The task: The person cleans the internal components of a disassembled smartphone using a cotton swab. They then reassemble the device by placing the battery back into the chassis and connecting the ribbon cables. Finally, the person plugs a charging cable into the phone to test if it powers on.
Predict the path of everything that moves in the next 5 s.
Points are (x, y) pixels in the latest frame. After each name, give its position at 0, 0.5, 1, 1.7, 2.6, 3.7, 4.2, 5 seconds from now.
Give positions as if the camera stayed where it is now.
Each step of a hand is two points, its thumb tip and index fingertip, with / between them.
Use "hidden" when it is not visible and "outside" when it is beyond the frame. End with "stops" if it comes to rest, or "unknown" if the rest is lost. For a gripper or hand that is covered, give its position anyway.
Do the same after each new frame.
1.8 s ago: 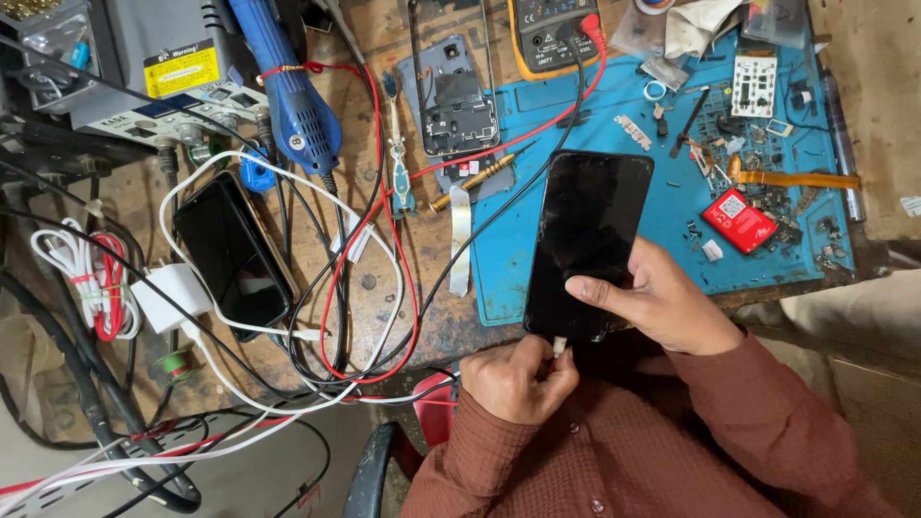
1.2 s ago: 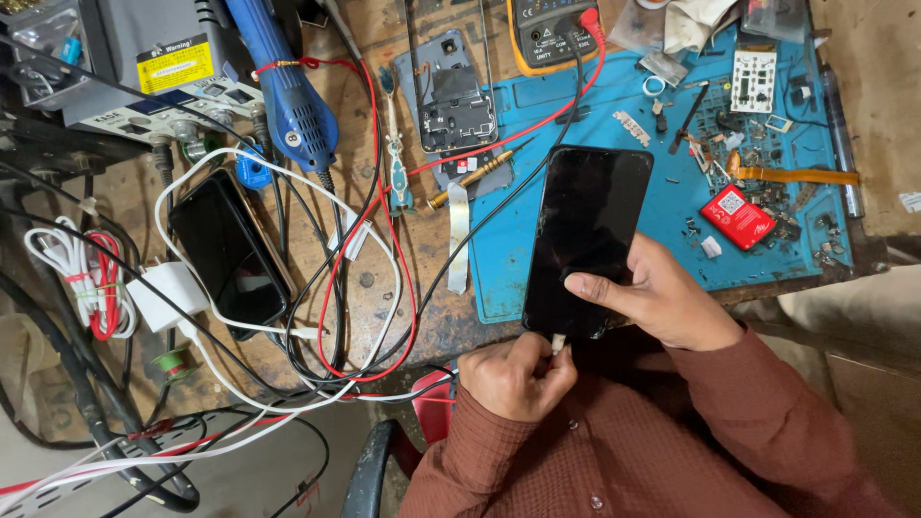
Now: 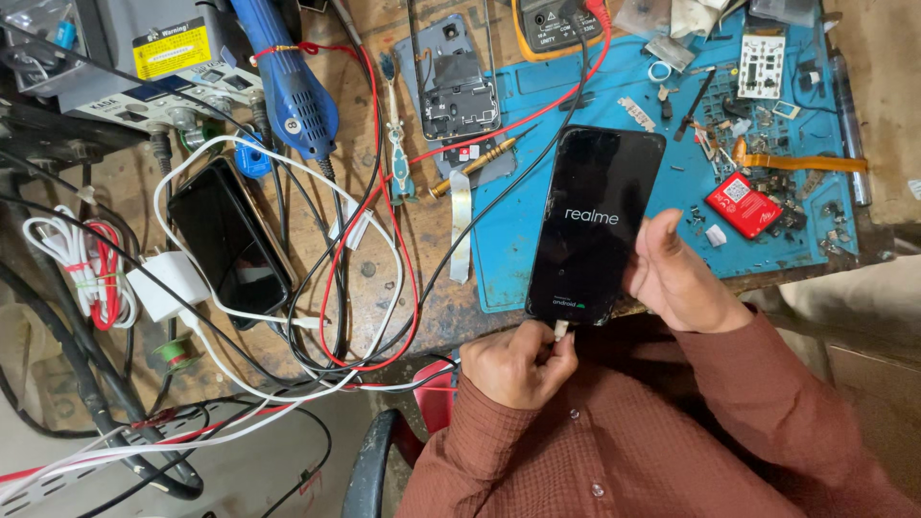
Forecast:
black Realme smartphone: (594, 226) (594, 226) (592, 226) (593, 228) (593, 227) (593, 228) (590, 224) (592, 197)
charging cable with white plug: (561, 328) (560, 330) (559, 329) (561, 330) (561, 330) (561, 330) (560, 327) (561, 308)
left hand: (570, 336)/(544, 349) (570, 336)/(545, 348) (569, 334)/(542, 347) (571, 338)/(544, 349) (572, 338)/(544, 348) (571, 337)/(544, 347) (571, 336)/(543, 345) (572, 316)/(547, 334)
right hand: (671, 214)/(586, 192) (672, 216)/(586, 183) (647, 230)/(572, 215) (596, 264)/(571, 226) (593, 270)/(573, 229) (598, 277)/(573, 235) (601, 267)/(578, 228) (696, 204)/(580, 179)

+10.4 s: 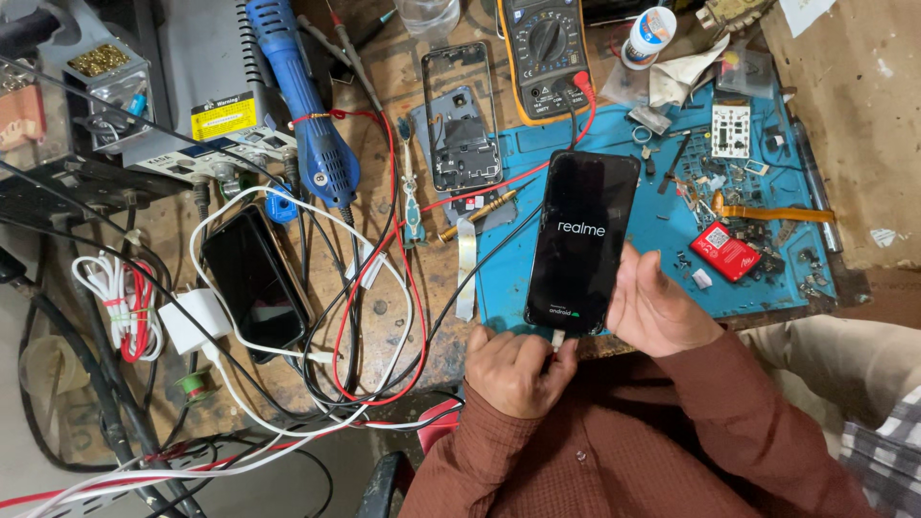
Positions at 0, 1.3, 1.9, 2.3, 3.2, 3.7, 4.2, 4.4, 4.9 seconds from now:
left hand: (569, 338)/(537, 367) (570, 337)/(538, 365) (570, 338)/(539, 366) (569, 339)/(538, 366) (568, 338)/(536, 368) (569, 339)/(537, 369) (571, 342)/(538, 368) (577, 349)/(543, 365) (578, 357)/(547, 365)

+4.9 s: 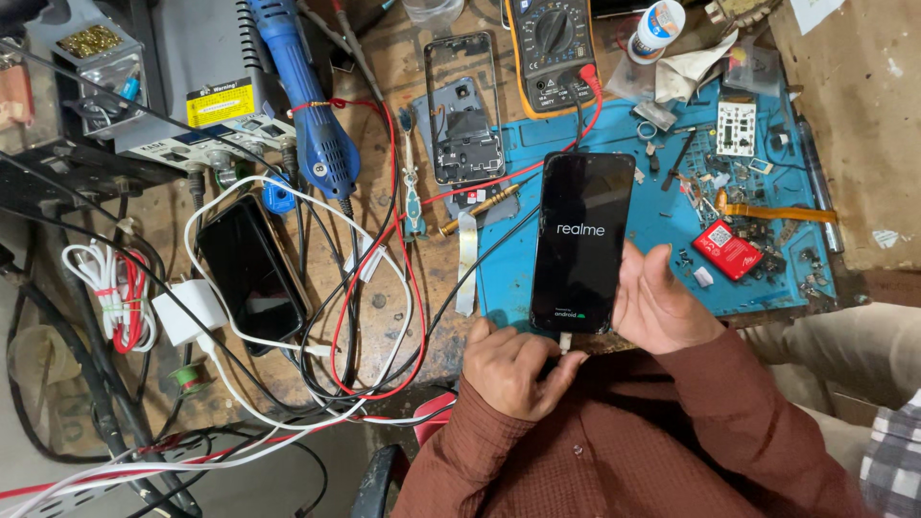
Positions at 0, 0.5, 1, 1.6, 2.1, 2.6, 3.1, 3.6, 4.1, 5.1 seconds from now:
right hand: (669, 252)/(570, 223) (670, 252)/(569, 223) (667, 252)/(569, 221) (665, 252)/(568, 223) (665, 253)/(569, 222) (665, 251)/(568, 222) (665, 252)/(568, 222) (665, 251)/(569, 223) (664, 251)/(570, 219) (639, 268)/(576, 208)

